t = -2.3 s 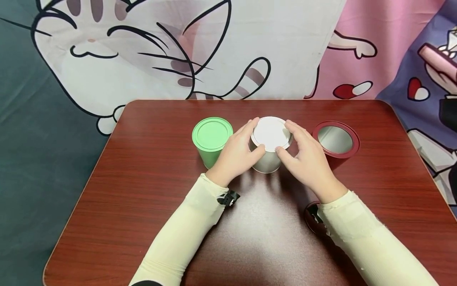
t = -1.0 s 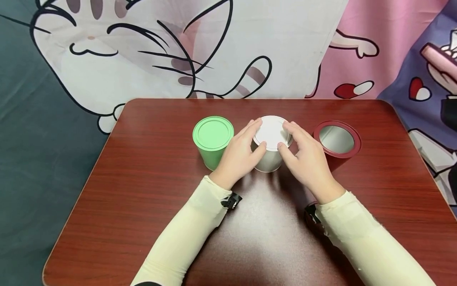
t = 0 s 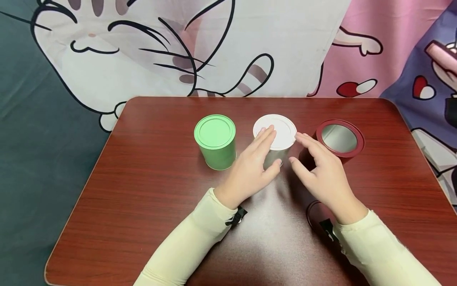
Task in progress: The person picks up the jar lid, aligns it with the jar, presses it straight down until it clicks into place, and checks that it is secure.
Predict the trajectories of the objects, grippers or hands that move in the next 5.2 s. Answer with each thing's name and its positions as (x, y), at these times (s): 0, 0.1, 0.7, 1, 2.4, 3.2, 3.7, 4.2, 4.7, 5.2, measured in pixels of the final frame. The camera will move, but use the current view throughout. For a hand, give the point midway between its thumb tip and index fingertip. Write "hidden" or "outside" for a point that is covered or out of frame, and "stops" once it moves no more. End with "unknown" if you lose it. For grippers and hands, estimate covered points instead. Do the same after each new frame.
dark red round lid: (322, 217) (322, 217) (322, 217) (322, 217) (322, 217) (322, 217) (322, 217) (322, 217) (325, 213) (328, 206)
left hand: (277, 145) (278, 146) (288, 169) (294, 178) (309, 209) (312, 218) unknown
right hand: (294, 148) (295, 149) (304, 167) (306, 175) (317, 203) (332, 217) (336, 223) (335, 222) (332, 220) (339, 212)

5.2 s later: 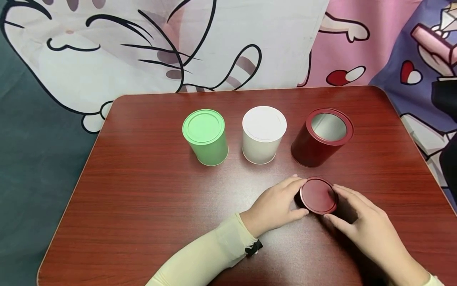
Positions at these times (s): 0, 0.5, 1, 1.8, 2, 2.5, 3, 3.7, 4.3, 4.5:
dark red round lid: (318, 196) (319, 187) (322, 177) (330, 162) (332, 158) (331, 150) (330, 145) (330, 139) (331, 133) (332, 131)
left hand: (309, 197) (309, 188) (311, 178) (317, 163) (319, 158) (318, 149) (317, 145) (314, 140) (317, 134) (318, 130)
right hand: (331, 201) (333, 193) (337, 185) (346, 170) (344, 164) (345, 156) (344, 152) (343, 146) (343, 141) (344, 137)

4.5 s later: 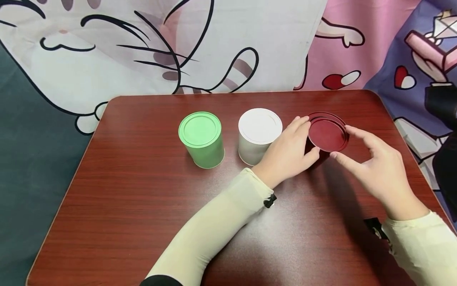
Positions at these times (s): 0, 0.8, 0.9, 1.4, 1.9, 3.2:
right hand: (340, 141) (340, 131) (341, 132) (342, 132) (338, 132) (342, 132)

